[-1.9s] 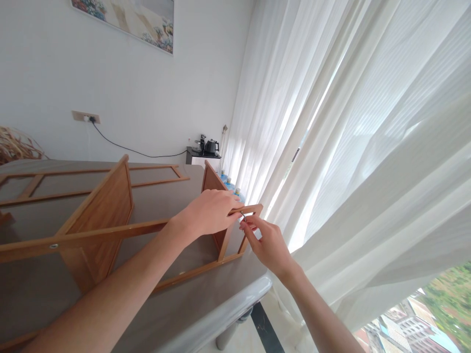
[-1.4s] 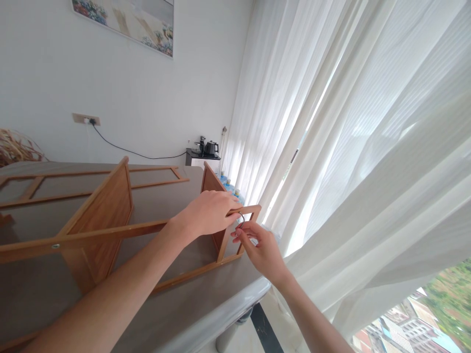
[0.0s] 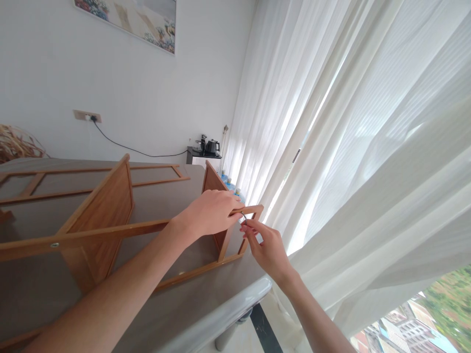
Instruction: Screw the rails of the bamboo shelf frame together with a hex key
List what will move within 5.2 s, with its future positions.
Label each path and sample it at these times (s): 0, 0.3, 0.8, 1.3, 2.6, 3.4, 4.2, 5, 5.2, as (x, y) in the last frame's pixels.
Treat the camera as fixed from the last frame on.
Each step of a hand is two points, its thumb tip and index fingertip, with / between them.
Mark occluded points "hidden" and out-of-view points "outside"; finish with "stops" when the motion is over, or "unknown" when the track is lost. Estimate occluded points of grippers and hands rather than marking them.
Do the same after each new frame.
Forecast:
left hand: (240, 212)/(242, 213) (240, 212)/(242, 213) (241, 213)/(242, 214) (239, 212)/(239, 215) (238, 212)/(239, 216) (240, 211)/(236, 217) stops
right hand: (246, 228)/(241, 231) (248, 227)/(242, 231) (263, 222)/(251, 219) (247, 227)/(241, 233) (248, 227)/(240, 224) (251, 226)/(244, 228) (234, 224)/(227, 231) (246, 227)/(239, 227) (246, 227)/(240, 228)

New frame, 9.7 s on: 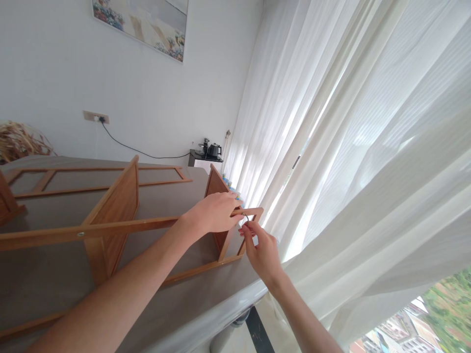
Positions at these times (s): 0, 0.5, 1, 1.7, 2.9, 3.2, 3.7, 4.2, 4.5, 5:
left hand: (243, 215)/(239, 212) (240, 215)/(238, 214) (241, 215)/(232, 219) stops
right hand: (245, 230)/(241, 233) (247, 228)/(241, 231) (249, 227)/(246, 234) (239, 227)/(234, 235) (243, 228)/(239, 231) (245, 228)/(239, 232) (247, 227)/(245, 236) (238, 226)/(237, 236) (236, 225)/(231, 232) (238, 227)/(237, 237)

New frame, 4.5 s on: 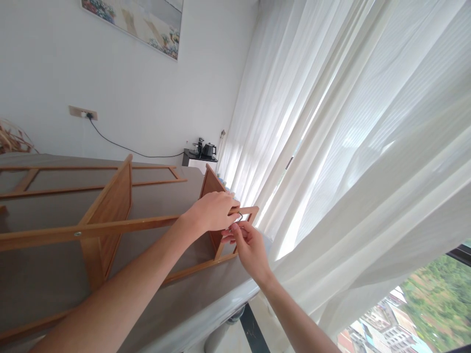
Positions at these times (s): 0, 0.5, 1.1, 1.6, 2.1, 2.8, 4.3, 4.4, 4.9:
right hand: (234, 223)/(228, 231) (236, 226)/(234, 235) (240, 226)/(243, 235) (234, 223)/(228, 233) (239, 225)/(237, 234) (240, 225)/(241, 236) (246, 225)/(244, 234) (249, 224)/(247, 232) (256, 223)/(249, 229)

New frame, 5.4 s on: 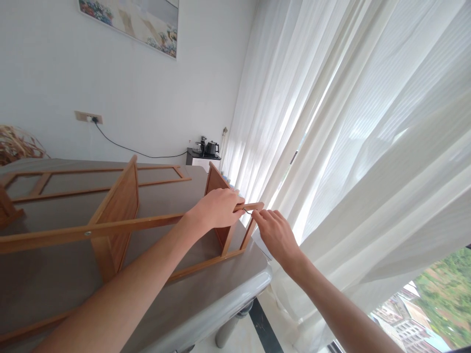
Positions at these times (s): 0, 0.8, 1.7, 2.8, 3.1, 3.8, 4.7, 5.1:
right hand: (266, 220)/(254, 224) (248, 224)/(246, 233) (257, 218)/(252, 225) (258, 218)/(253, 225) (264, 217)/(255, 222) (250, 220)/(248, 230) (265, 217)/(256, 222) (268, 215)/(256, 218)

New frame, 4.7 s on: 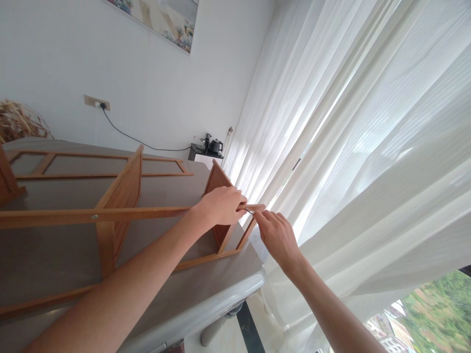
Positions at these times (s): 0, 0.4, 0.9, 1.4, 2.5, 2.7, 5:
small black hex key: (249, 212) (250, 212) (249, 213) (252, 215) (253, 213) (254, 226) hidden
right hand: (265, 220)/(256, 223) (269, 218)/(256, 219) (255, 218)/(254, 227) (258, 222)/(255, 226) (258, 220)/(255, 224) (251, 229)/(247, 233) unknown

